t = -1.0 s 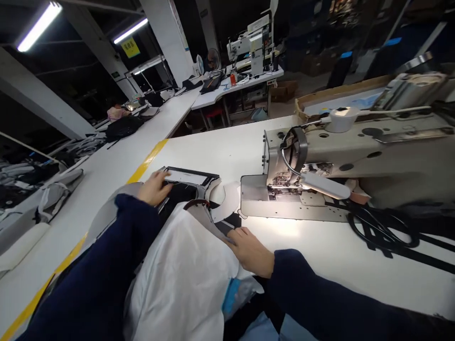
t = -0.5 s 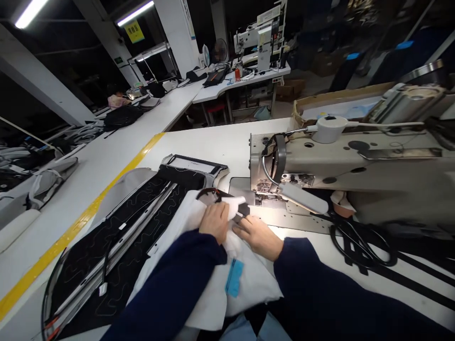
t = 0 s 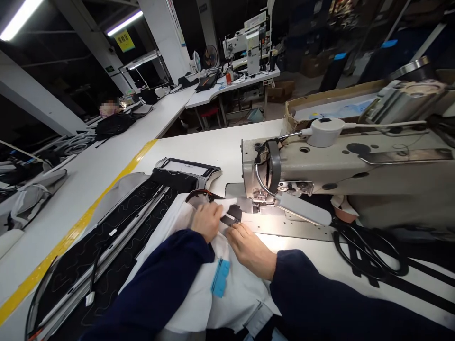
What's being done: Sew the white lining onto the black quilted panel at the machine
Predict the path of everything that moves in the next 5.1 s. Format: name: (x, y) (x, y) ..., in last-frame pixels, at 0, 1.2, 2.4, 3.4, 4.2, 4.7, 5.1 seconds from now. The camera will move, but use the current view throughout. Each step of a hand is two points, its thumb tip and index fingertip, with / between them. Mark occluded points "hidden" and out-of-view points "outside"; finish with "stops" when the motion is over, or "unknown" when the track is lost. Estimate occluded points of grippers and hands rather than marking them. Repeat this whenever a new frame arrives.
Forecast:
white fabric lining with blue tab: (206, 275) (219, 275) (233, 271) (230, 274) (228, 274) (229, 274) (231, 268)
black quilted panel with gray trim: (114, 248) (126, 239) (140, 233) (140, 234) (138, 235) (138, 235) (141, 233)
left hand: (217, 213)/(222, 206) (239, 222)/(244, 215) (252, 217)/(256, 211) (249, 218)/(254, 215) (250, 221)/(254, 216) (251, 221)/(251, 222) (249, 207)/(252, 210)
right hand: (232, 242)/(227, 238) (239, 238)/(242, 244) (254, 232)/(255, 237) (249, 242)/(249, 243) (250, 244)/(252, 247) (254, 242)/(255, 247) (253, 236)/(254, 240)

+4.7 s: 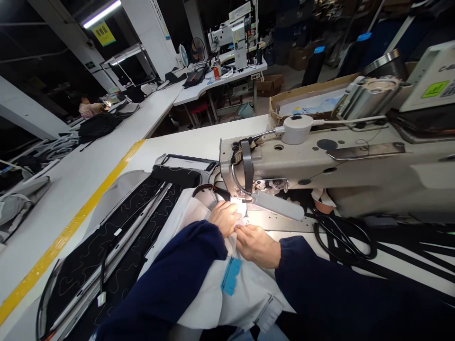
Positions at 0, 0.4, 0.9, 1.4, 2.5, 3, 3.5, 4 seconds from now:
white fabric lining with blue tab: (217, 272) (219, 265) (222, 261) (222, 264) (220, 289) (219, 280) (224, 301) (223, 297)
black quilted panel with gray trim: (122, 242) (125, 239) (126, 238) (129, 241) (103, 257) (128, 255) (135, 240) (137, 241)
left hand: (238, 218)/(239, 220) (236, 205)/(239, 207) (241, 210)/(241, 215) (241, 209)/(241, 213) (184, 269)/(176, 226) (190, 292)/(179, 252) (240, 220)/(240, 213) (230, 208)/(237, 207)
right hand: (240, 239)/(241, 243) (240, 233)/(241, 236) (241, 231)/(241, 232) (239, 233)/(239, 237) unknown

